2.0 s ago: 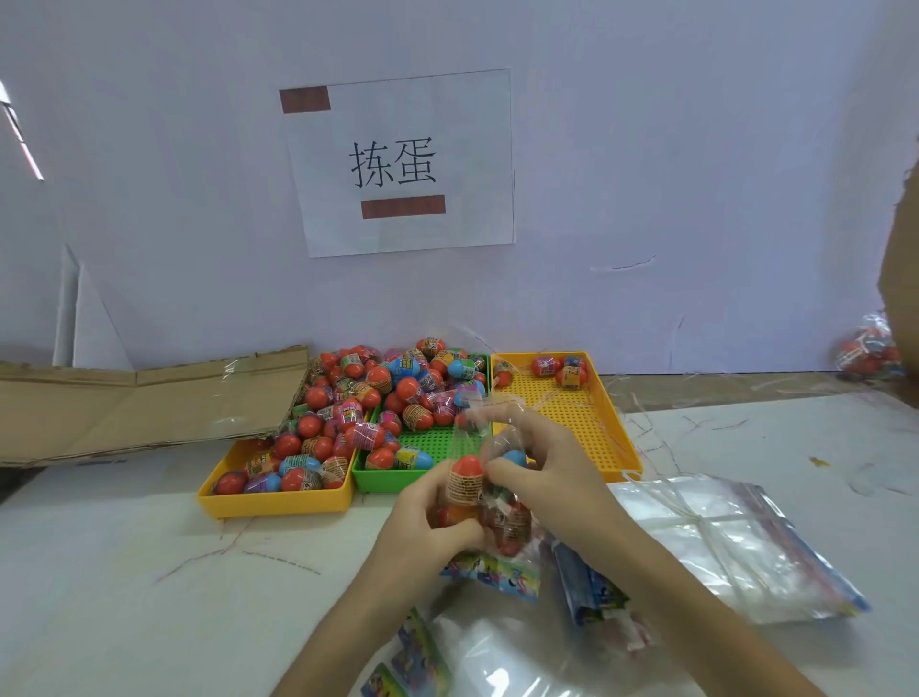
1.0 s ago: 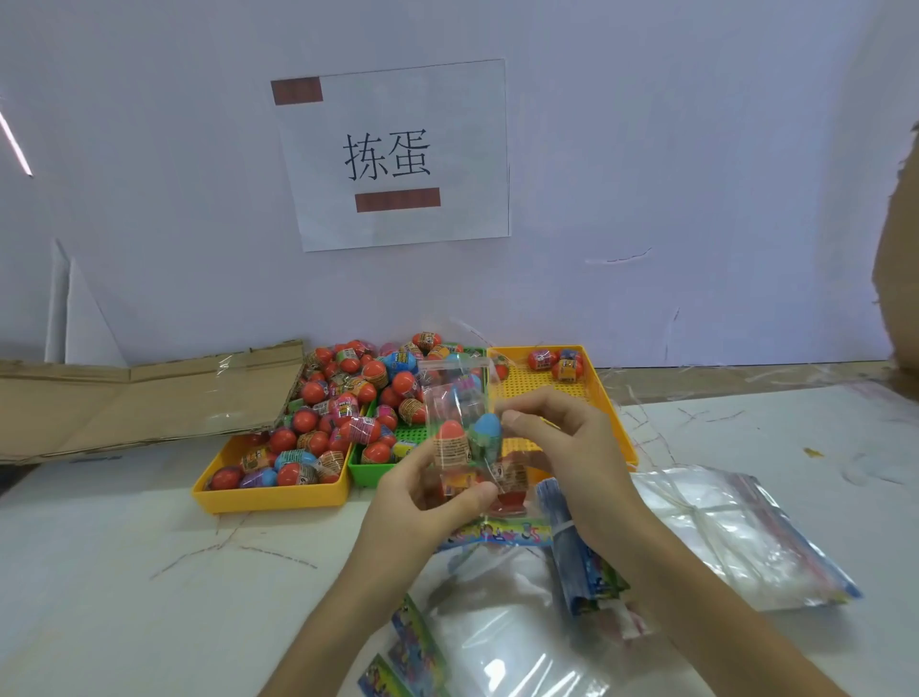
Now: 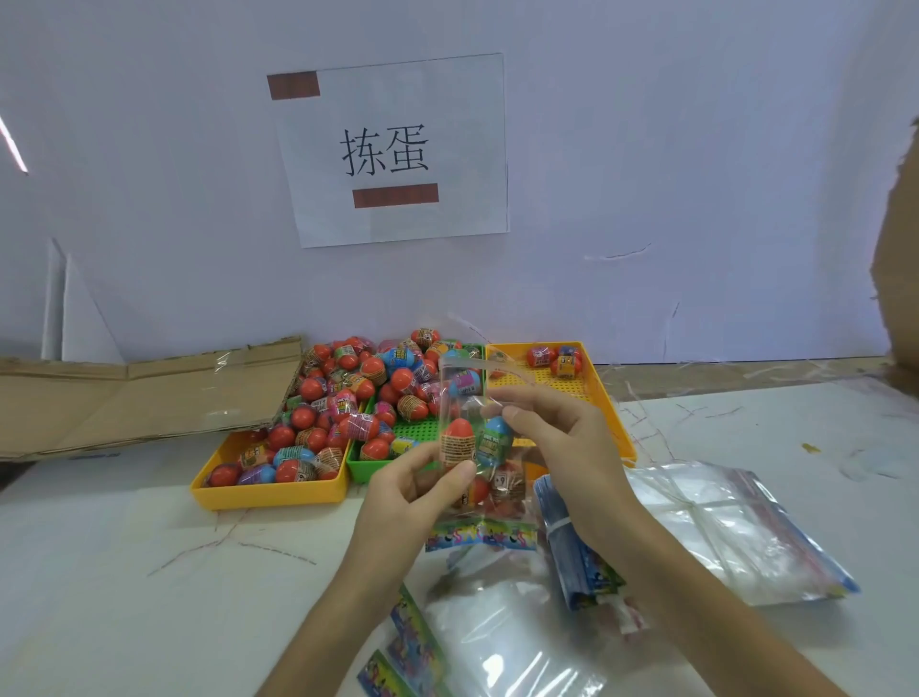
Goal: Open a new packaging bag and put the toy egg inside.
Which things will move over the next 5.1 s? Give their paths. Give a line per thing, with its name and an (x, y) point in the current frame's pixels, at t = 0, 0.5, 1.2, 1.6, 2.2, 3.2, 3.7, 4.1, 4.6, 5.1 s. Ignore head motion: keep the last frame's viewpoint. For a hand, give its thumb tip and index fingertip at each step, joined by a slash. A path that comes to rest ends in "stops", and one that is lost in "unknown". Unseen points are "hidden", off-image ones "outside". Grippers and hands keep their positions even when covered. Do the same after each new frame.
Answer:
clear bag filled with toy eggs: (481, 464) (466, 473) (455, 479) (447, 492) (455, 519) (481, 563) (488, 566) (486, 570) (482, 569) (452, 514)
thin clear adhesive backing strip: hidden hidden hidden hidden hidden hidden hidden hidden (477, 462) (523, 393)
left hand: (472, 465)/(472, 439) (475, 476)/(468, 448) (420, 432)/(442, 426) (408, 430)/(422, 427) (422, 435)/(438, 440) (468, 464)/(490, 459) (463, 465)/(482, 472) (470, 469)/(481, 485) (474, 468)/(480, 488) (398, 436)/(418, 449)
right hand: (502, 408)/(486, 393) (479, 420)/(477, 392) (497, 413)/(482, 413) (488, 419)/(475, 430) (494, 433)/(492, 405) (465, 450)/(460, 452) (455, 457)/(452, 453) (466, 452)/(466, 457) (476, 444)/(477, 450) (575, 356)/(572, 368)

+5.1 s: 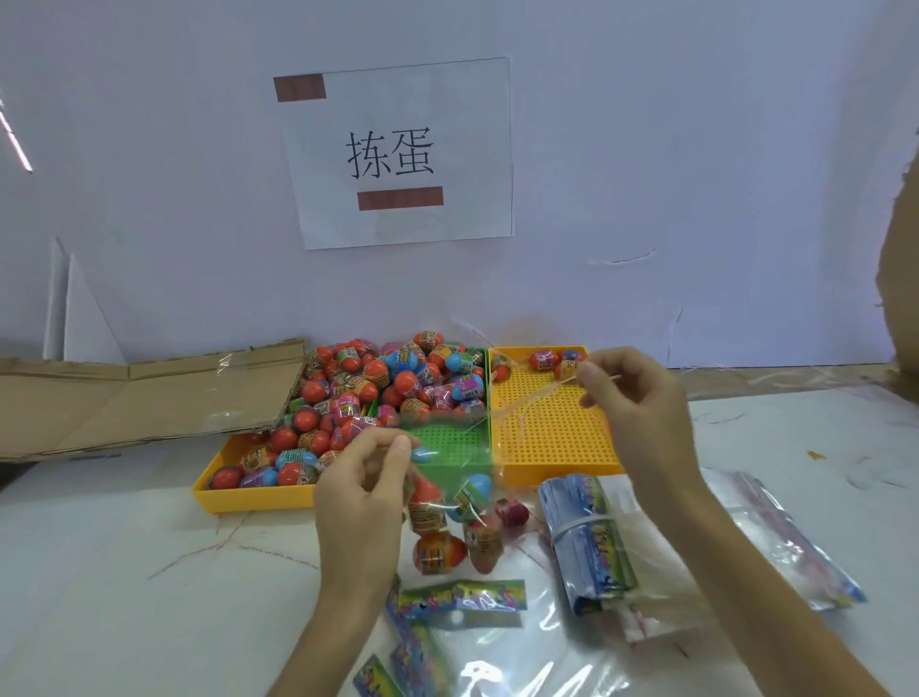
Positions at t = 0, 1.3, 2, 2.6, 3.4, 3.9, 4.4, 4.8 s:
clear bag filled with toy eggs: (457, 520) (446, 526) (456, 534) (470, 521) (489, 477) (481, 479) (478, 488) (487, 496)
left hand: (402, 441)/(423, 453) (400, 442)/(421, 450) (415, 444)/(436, 455) (424, 434)/(438, 440) (462, 459)/(461, 443) (442, 445)/(459, 421) (437, 440)/(463, 423) (442, 444)/(469, 435)
right hand: (580, 362)/(578, 373) (584, 380)/(572, 374) (651, 440)/(668, 345) (519, 450)/(519, 432) (517, 416)/(511, 417) (512, 415)/(501, 412) (479, 440)/(474, 423) (501, 435)/(484, 431)

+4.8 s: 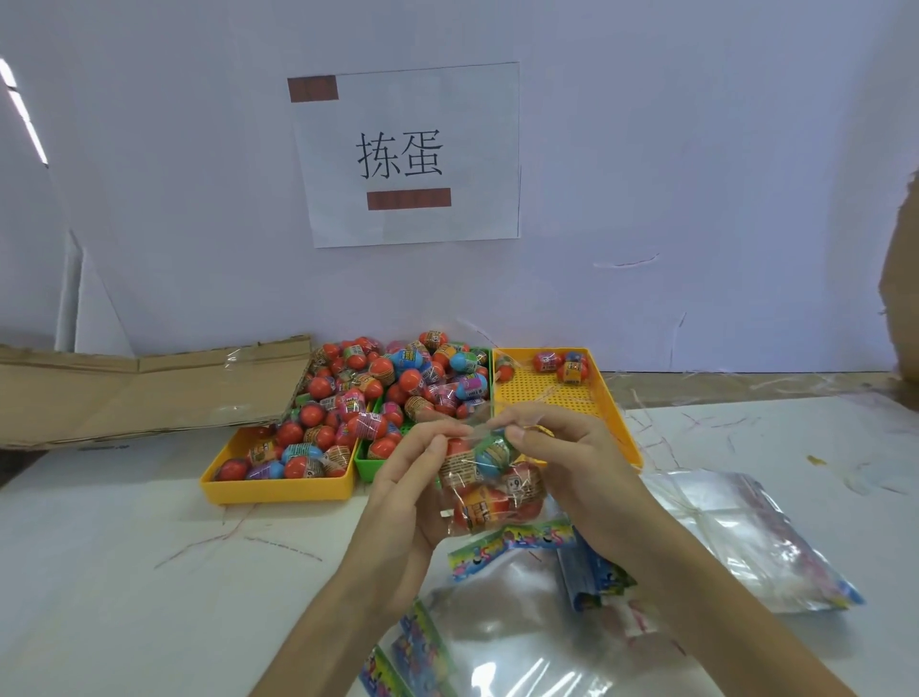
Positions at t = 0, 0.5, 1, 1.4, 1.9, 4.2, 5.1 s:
clear bag filled with toy eggs: (491, 492) (504, 497) (514, 515) (511, 518) (516, 524) (461, 471) (460, 444)
left hand: (448, 439)/(474, 431) (464, 443)/(482, 441) (465, 462)/(476, 472) (459, 461)/(469, 475) (462, 461)/(466, 482) unknown
right hand: (505, 431)/(488, 427) (509, 432)/(497, 433) (511, 441)/(487, 443) (524, 452)/(530, 464) (530, 455)/(552, 457) (458, 497)/(437, 420) (461, 482)/(471, 410)

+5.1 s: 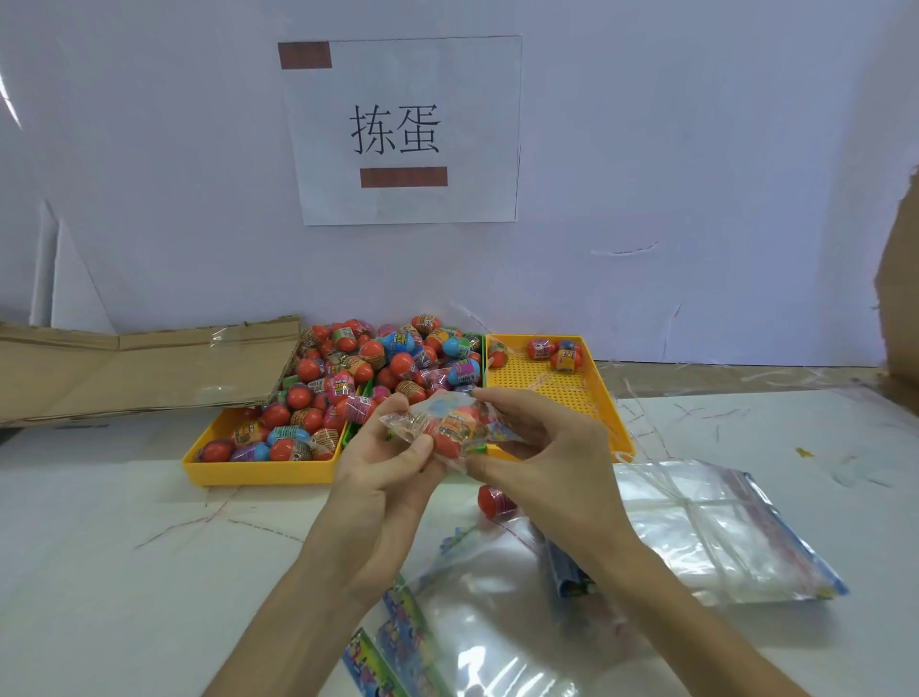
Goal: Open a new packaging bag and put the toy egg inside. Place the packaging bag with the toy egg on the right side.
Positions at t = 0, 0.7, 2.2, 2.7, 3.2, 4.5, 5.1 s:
clear bag filled with toy eggs: (452, 428) (482, 454) (487, 453) (472, 469) (520, 380) hidden hidden
red toy egg with purple wrapper: (497, 502) (497, 502) (497, 502) (497, 502) (497, 502) (499, 488) (523, 425)
clear packaging bag with colorful header: (477, 606) (477, 606) (477, 606) (477, 606) (477, 606) (477, 606) (479, 573)
left hand: (445, 439)/(430, 400) (476, 479)/(472, 385) unknown
right hand: (452, 467)/(464, 394) (500, 405)/(472, 410) (503, 404)/(500, 410) (504, 417)/(485, 416) (563, 366)/(546, 362) (536, 422)/(525, 426) (521, 430)/(516, 414)

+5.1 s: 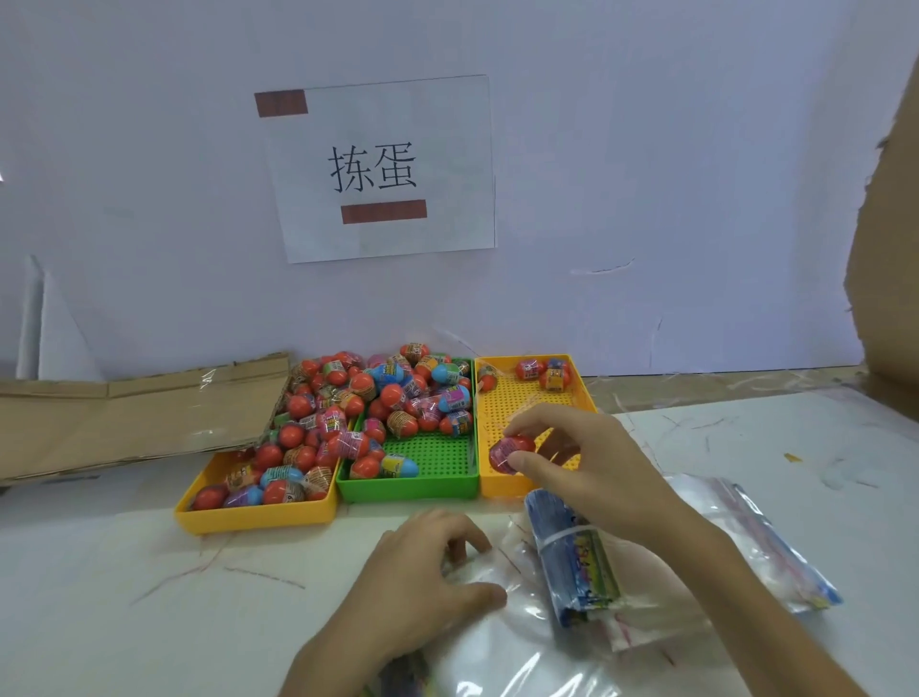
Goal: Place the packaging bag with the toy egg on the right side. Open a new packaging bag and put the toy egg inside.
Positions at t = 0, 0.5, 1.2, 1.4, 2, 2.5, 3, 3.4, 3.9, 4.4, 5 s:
red toy egg with purple wrapper: (511, 454) (500, 454) (508, 441) (502, 442) (503, 439) (505, 421) (499, 440) (486, 461) (469, 499) (470, 547) (493, 444)
clear packaging bag with colorful header: (474, 611) (454, 572) (460, 505) (441, 485) (461, 521) (452, 538) (457, 544) (453, 554) (450, 567) (450, 585) (448, 463)
left hand: (514, 593)/(492, 549) (462, 519)/(454, 485) (445, 481)/(455, 465) (432, 470)/(443, 467) (436, 468)/(452, 447) (438, 474)/(447, 470) (445, 482)/(452, 478) (449, 482)/(453, 474) (446, 479)/(453, 472) (456, 488)/(453, 487) (446, 460)/(463, 436)
right hand: (510, 458)/(504, 442) (499, 448)/(479, 448) (516, 438)/(494, 434) (512, 438)/(489, 432) (514, 427)/(491, 427) (519, 414)/(493, 408) (498, 446)/(493, 406) (487, 457)/(485, 436) (473, 511)/(465, 475) (478, 501)/(462, 518) (519, 418)/(512, 420)

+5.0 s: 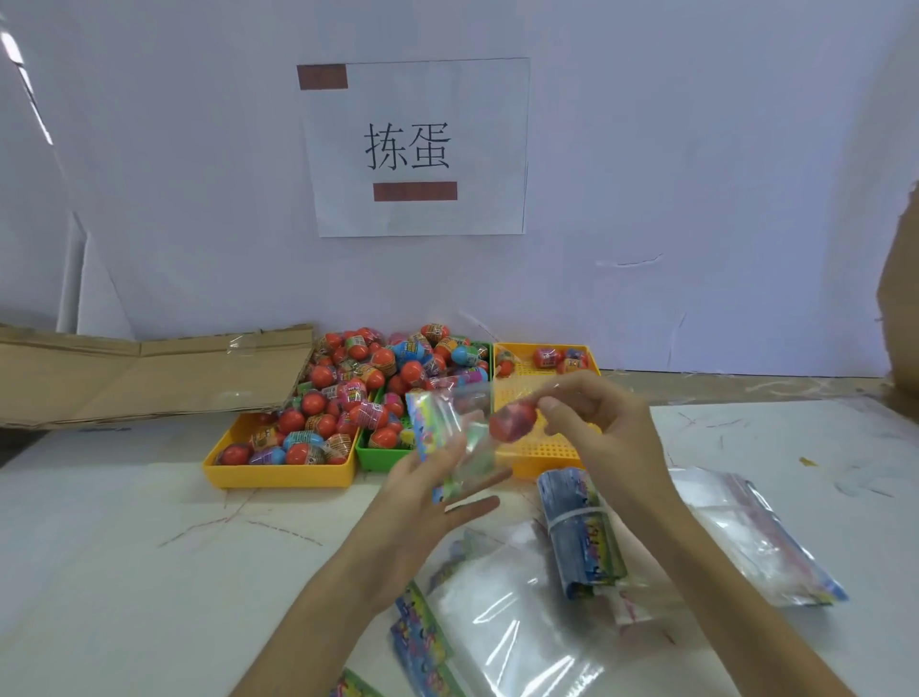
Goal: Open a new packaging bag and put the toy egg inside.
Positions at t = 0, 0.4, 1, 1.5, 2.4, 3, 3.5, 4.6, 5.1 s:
red toy egg with purple wrapper: (513, 421) (483, 445) (467, 474) (465, 471) (462, 485) (465, 474) (396, 431) (451, 442) (466, 458)
clear packaging bag with colorful header: (474, 431) (452, 445) (451, 454) (451, 449) (449, 457) (441, 446) (379, 404) (436, 401) (444, 424)
blue toy egg with purple wrapper: (574, 354) (574, 354) (574, 354) (574, 354) (574, 354) (574, 354) (574, 354) (528, 373) (496, 403)
left hand: (467, 432)/(482, 413) (441, 424)/(467, 403) (461, 449)/(472, 433) (452, 437)/(474, 449) (456, 449)/(468, 453) (462, 456)/(461, 440) (387, 419)/(385, 405) (443, 431)/(438, 413) (462, 449)/(464, 427)
right hand: (540, 399)/(534, 399) (503, 441)/(503, 425) (493, 457)/(503, 438) (492, 466)/(511, 431) (482, 476)/(503, 459) (486, 460)/(502, 440) (528, 405)/(523, 403) (522, 384)/(540, 360) (503, 412)/(512, 387)

